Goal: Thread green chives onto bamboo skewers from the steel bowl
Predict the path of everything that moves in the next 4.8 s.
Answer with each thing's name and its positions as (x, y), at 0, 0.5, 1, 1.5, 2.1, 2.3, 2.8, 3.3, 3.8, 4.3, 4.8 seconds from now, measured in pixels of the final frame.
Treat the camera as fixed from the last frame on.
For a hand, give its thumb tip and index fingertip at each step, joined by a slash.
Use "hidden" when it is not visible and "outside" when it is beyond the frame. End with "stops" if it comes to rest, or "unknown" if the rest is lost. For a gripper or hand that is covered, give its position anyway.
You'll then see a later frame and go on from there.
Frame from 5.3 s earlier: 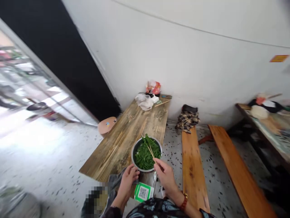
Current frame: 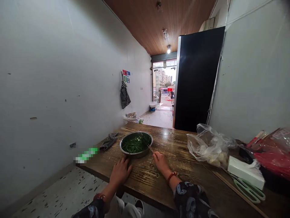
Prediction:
bamboo skewer threaded with chives: (145, 140) (148, 139) (147, 139) (152, 135) (154, 133) (153, 137) (153, 137) (156, 139) stops
left hand: (132, 165)/(130, 160) (132, 165)/(130, 160) (129, 165)/(128, 159) (143, 132)/(141, 127) (151, 130)/(153, 126) (151, 133)/(152, 132) (150, 133)/(151, 136) (157, 143)/(154, 138) stops
right hand: (154, 155)/(153, 158) (157, 153)/(154, 155) (155, 152)/(152, 154) (158, 149)/(155, 152) (158, 148)/(156, 151) (157, 147)/(155, 149) (154, 146)/(154, 144) (159, 146)/(158, 144) (158, 144)/(157, 144) (159, 145)/(158, 144) (159, 145)/(159, 146)

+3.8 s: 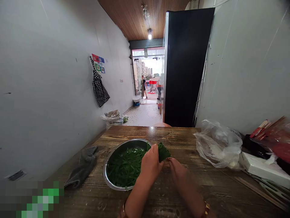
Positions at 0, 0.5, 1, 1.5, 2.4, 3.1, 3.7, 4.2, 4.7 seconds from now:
left hand: (161, 159)/(159, 151) (164, 158)/(159, 151) (162, 160)/(161, 153) (162, 161)/(161, 154) (164, 160)/(160, 145) (162, 157)/(161, 143) (165, 158)/(161, 143) (164, 156)/(161, 144) (162, 158)/(159, 143)

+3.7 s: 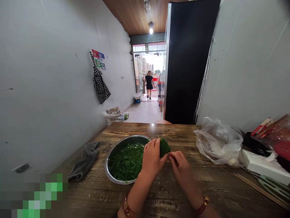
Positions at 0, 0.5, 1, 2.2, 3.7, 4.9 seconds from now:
bamboo skewer threaded with chives: (164, 148) (164, 147) (164, 148) (165, 151) (160, 140) (189, 140)
left hand: (164, 154)/(160, 139) (163, 152)/(161, 140) (161, 153)/(159, 139) (161, 153)/(162, 149) (177, 175)/(176, 171) (161, 191)/(162, 201)
right hand: (172, 157)/(167, 156) (170, 157)/(167, 157) (169, 159)/(166, 159) (168, 159)/(167, 165) (163, 143)/(164, 146) (192, 147)/(187, 141)

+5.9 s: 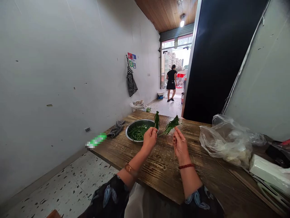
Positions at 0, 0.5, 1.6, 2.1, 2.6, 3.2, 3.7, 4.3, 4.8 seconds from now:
bamboo skewer threaded with chives: (173, 124) (176, 121) (175, 125) (173, 127) (172, 127) (170, 126) (172, 128) (169, 132) (184, 127)
bamboo skewer threaded with chives: (156, 122) (172, 119) (173, 126) (171, 128) (169, 129) hidden hidden hidden hidden
right hand: (175, 132)/(175, 128) (172, 132)/(171, 128) (175, 131)/(173, 133) (174, 133)/(173, 136) (173, 132)/(173, 136) (170, 134)/(169, 134) (172, 134)/(173, 138) (169, 137)/(171, 140) (187, 131)/(185, 136)

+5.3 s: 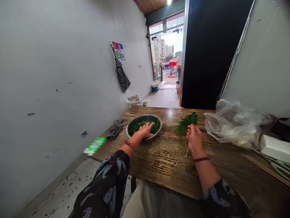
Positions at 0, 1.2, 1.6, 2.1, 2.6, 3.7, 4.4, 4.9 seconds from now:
steel bowl of green chives: (144, 128) hidden (143, 129) (149, 128) (148, 127) (151, 129) (157, 134) (155, 133)
bamboo skewer threaded with chives: (189, 121) (187, 123) (186, 124) (184, 123) (179, 122) hidden (171, 118) (170, 126)
right hand: (191, 124)/(189, 128) (188, 125)/(187, 130) (188, 126)/(186, 130) (186, 125)/(184, 129) (181, 125)/(179, 129) unknown

